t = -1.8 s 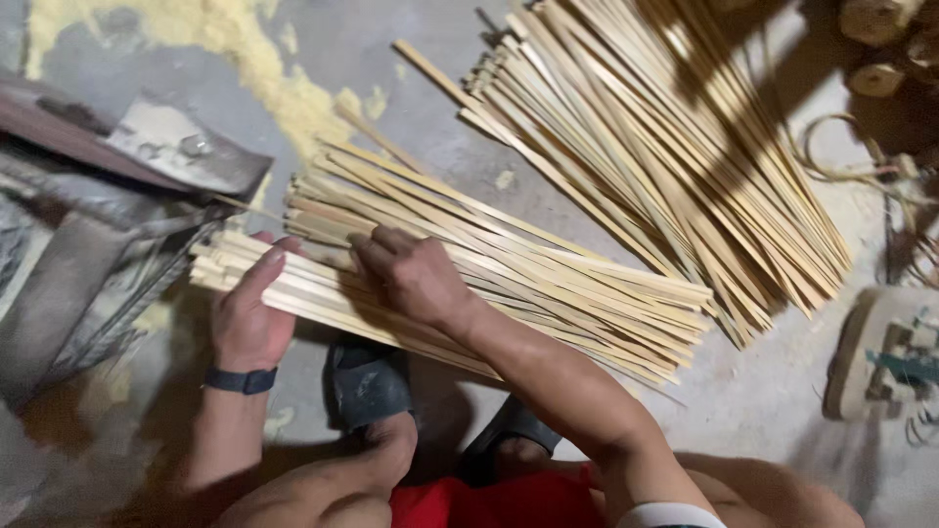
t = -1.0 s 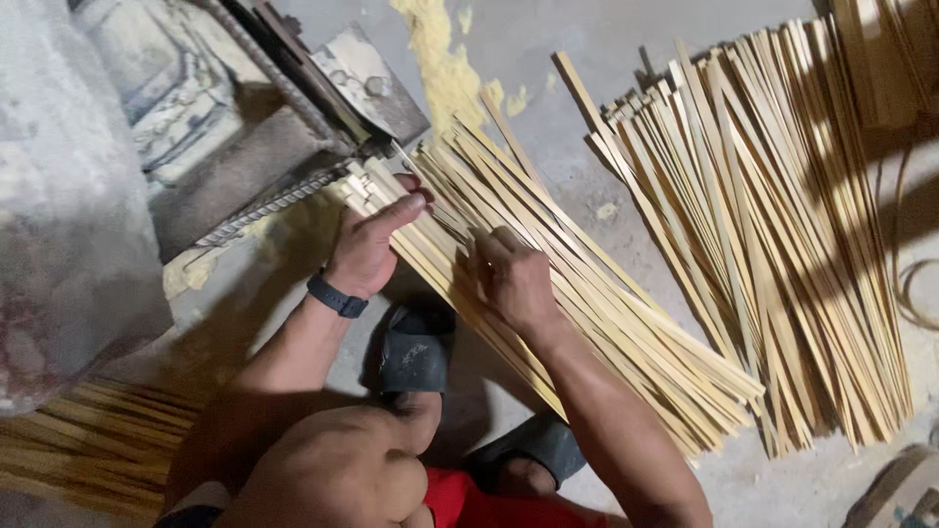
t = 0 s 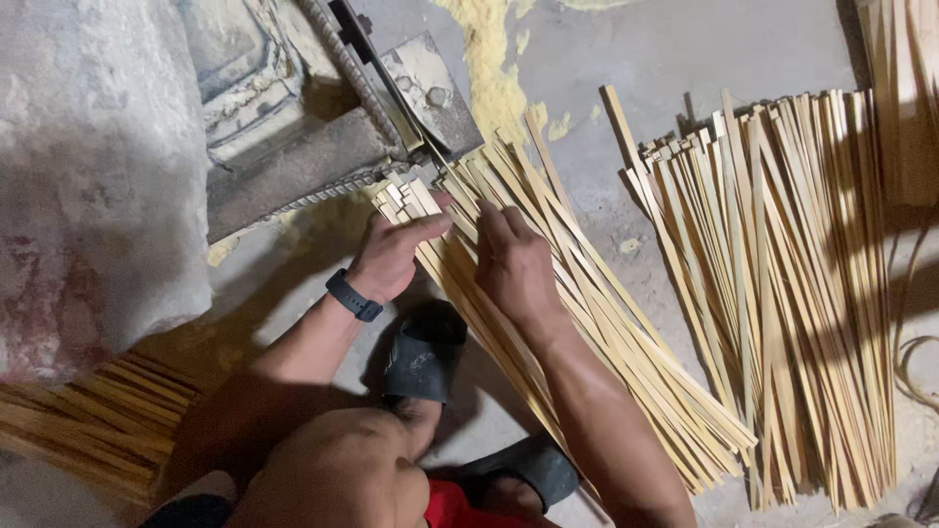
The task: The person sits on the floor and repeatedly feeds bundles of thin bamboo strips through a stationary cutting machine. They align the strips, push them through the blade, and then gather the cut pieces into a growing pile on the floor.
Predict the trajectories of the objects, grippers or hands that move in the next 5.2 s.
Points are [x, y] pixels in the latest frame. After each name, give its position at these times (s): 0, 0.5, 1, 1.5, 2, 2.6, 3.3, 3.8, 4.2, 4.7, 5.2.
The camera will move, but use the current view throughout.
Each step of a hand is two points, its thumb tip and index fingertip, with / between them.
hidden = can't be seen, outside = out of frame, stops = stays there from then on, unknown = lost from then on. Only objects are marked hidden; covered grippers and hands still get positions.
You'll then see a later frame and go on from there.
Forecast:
bundle of thin bamboo strips: [477, 311] [484, 316] [479, 307] [495, 319] [496, 320] [492, 321] [498, 321] [500, 324] [499, 321] [507, 327] [501, 319]
left hand: [442, 224]/[443, 202] [452, 222]/[450, 206] [439, 219]/[448, 204] [449, 231]/[454, 205] [460, 232]/[464, 222] [445, 222]/[447, 207] [453, 227]/[456, 203] [461, 230]/[464, 220] [452, 214]/[459, 202] [464, 210]/[468, 205] [462, 212]/[459, 200]
right hand: [486, 234]/[478, 202] [501, 272]/[507, 242] [455, 203]/[462, 170] [489, 229]/[489, 211] [513, 273]/[520, 238] [479, 221]/[478, 199] [494, 229]/[483, 199] [511, 281]/[517, 253] [512, 236]/[509, 223] [523, 253]/[519, 230] [485, 217]/[480, 207]

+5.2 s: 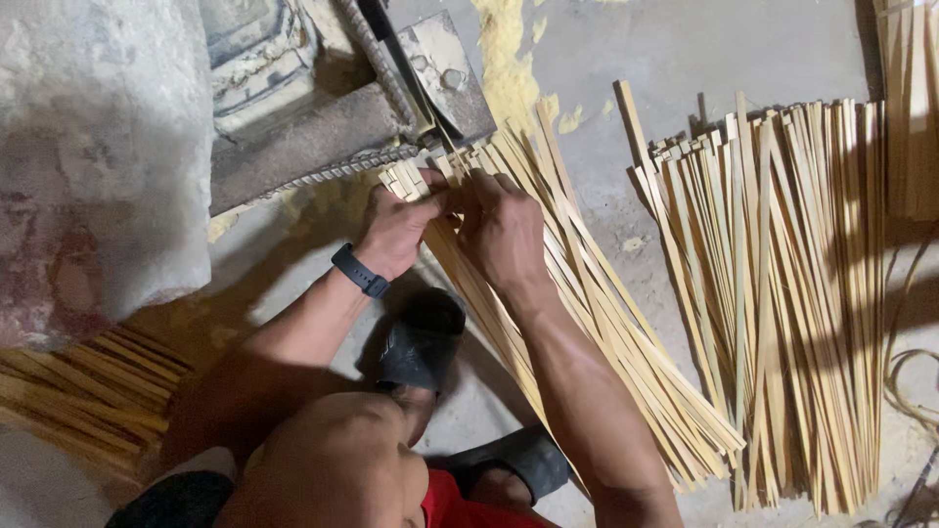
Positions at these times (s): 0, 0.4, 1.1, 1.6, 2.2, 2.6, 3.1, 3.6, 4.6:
bundle of thin bamboo strips: [484, 305] [489, 309] [487, 314] [500, 317] [499, 322] [503, 328] [503, 320] [513, 331] [494, 303]
left hand: [450, 196]/[449, 184] [454, 192]/[461, 191] [466, 209]/[464, 195] [450, 210]/[452, 198] [453, 210]/[456, 185] [460, 204]/[464, 200] [452, 212]/[459, 188] [464, 215]/[464, 204] [456, 205]/[465, 185]
right hand: [472, 201]/[467, 192] [501, 253]/[501, 239] [502, 267]/[502, 242] [491, 213]/[478, 189] [498, 210]/[497, 217] [500, 233]/[503, 206] [478, 196]/[478, 189] [506, 232]/[503, 219] [464, 199]/[473, 176]

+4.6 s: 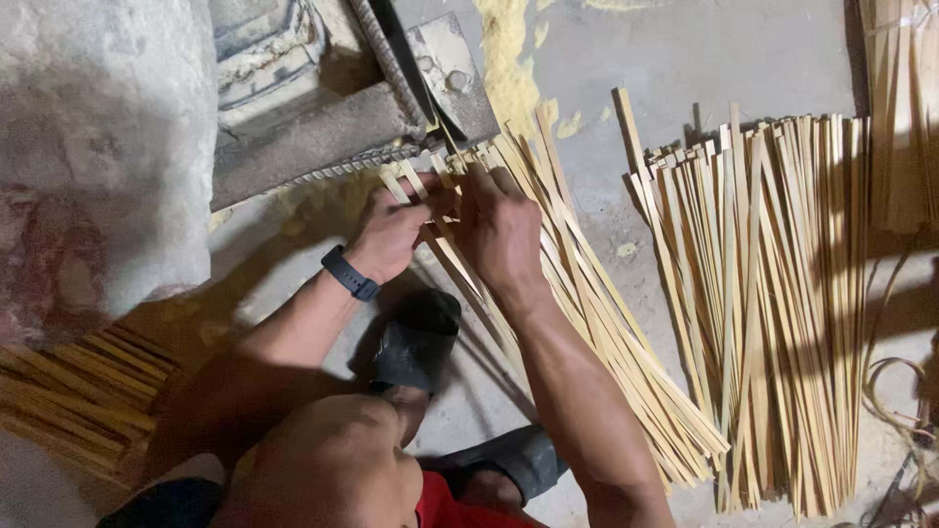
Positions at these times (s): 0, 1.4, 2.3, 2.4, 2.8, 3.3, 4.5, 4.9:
bundle of thin bamboo strips: [596, 311] [596, 311] [596, 311] [596, 311] [540, 342] [511, 356] [731, 502] [773, 496]
left hand: [446, 202]/[455, 183] [457, 216]/[468, 204] [462, 206]/[459, 224] [474, 238]/[457, 257] [549, 400]/[642, 339] [515, 376]/[545, 369] [586, 429]/[653, 409] [674, 491]/[768, 493]
right hand: [453, 196]/[463, 174] [478, 213]/[481, 193] [483, 226]/[481, 197] [493, 257]/[498, 232] [468, 417]/[481, 418] [552, 412]/[534, 398] outside outside

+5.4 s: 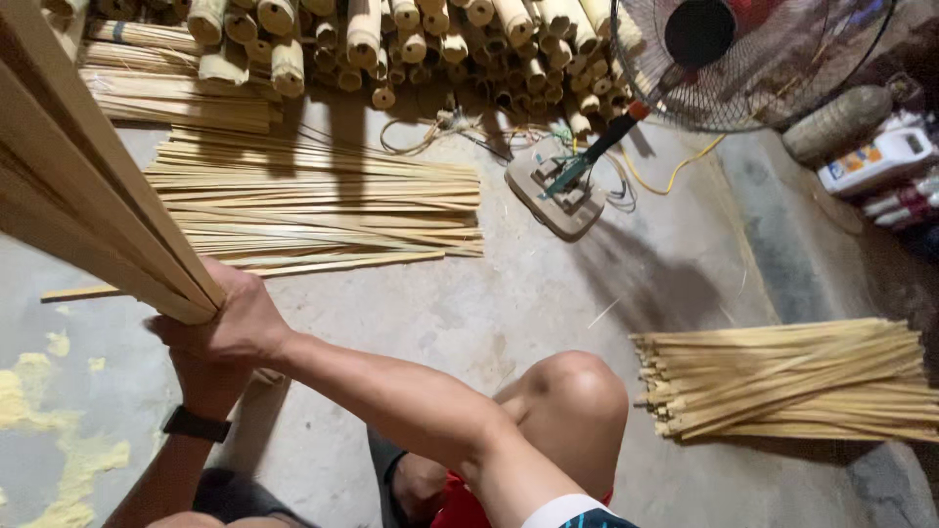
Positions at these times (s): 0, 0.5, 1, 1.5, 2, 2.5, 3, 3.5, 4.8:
bundle of thin bamboo strips: [176, 286] [191, 396] [185, 393] [161, 401] [148, 401] [169, 407] [165, 405] [173, 404] [162, 401]
single thin bamboo strip: hidden hidden hidden hidden hidden hidden [132, 355] [144, 351] [178, 312]
left hand: [265, 327]/[190, 286] [5, 473]/outside [54, 410]/[55, 403] [11, 433]/[14, 423] [23, 447]/[20, 427] [52, 425]/[64, 422] [40, 433]/[53, 420] [40, 432]/[56, 421] [35, 438]/[24, 426]
right hand: [152, 333]/[161, 281] [333, 390]/[331, 389] [169, 384]/[159, 377] [85, 362]/[82, 366] [12, 388]/outside [69, 375]/[38, 361] [55, 375]/[42, 378] [78, 369]/[44, 370] [34, 388]/[8, 387]

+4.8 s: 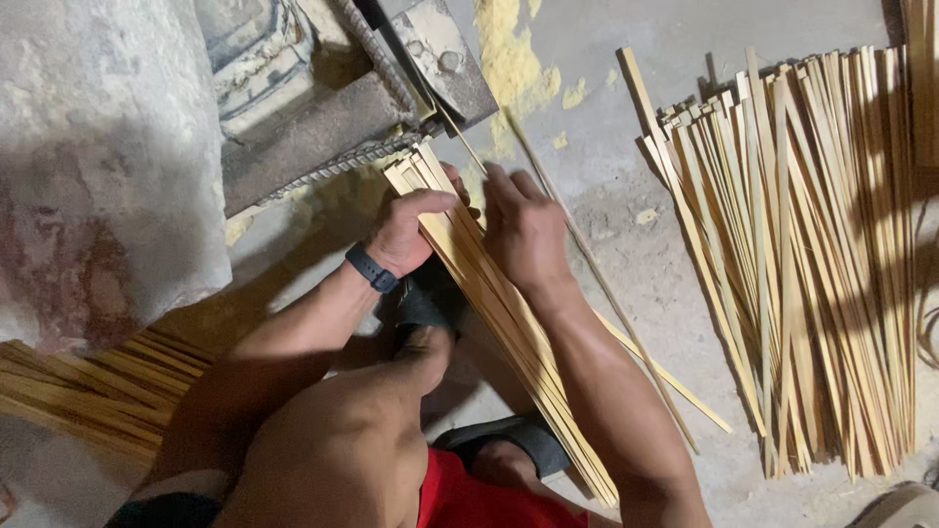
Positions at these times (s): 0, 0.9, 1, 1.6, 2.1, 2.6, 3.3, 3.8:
left hand: [443, 199]/[451, 177] [454, 195]/[464, 190] [451, 198]/[460, 194] [441, 192]/[462, 181] [449, 188]/[455, 182] [443, 198]/[461, 189] [439, 194]/[456, 186] [450, 200]/[453, 182]
right hand: [491, 189]/[488, 165] [515, 241]/[526, 212] [495, 250]/[496, 242] [476, 180]/[474, 150] [511, 229]/[505, 206] [478, 192]/[472, 151] [464, 171]/[468, 140] [504, 217]/[499, 199]

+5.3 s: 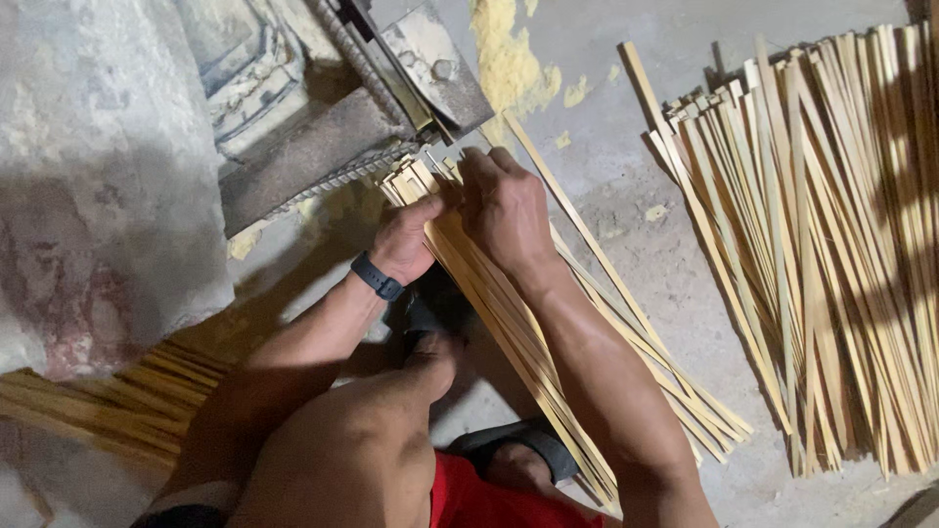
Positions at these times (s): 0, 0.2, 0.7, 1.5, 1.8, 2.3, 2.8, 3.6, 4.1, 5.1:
left hand: [439, 198]/[458, 188] [456, 195]/[462, 186] [444, 200]/[454, 192] [448, 201]/[461, 197] [461, 200]/[468, 192] [446, 198]/[459, 189] [455, 211]/[461, 191] [458, 197]/[466, 196] [458, 212]/[464, 204] [459, 196]/[467, 190]
right hand: [467, 183]/[463, 154] [522, 244]/[523, 212] [470, 187]/[470, 164] [468, 201]/[474, 166] [514, 253]/[514, 228] [466, 203]/[474, 171] [503, 207]/[499, 196] [521, 236]/[511, 222] [494, 205]/[489, 183] [520, 224]/[516, 208]

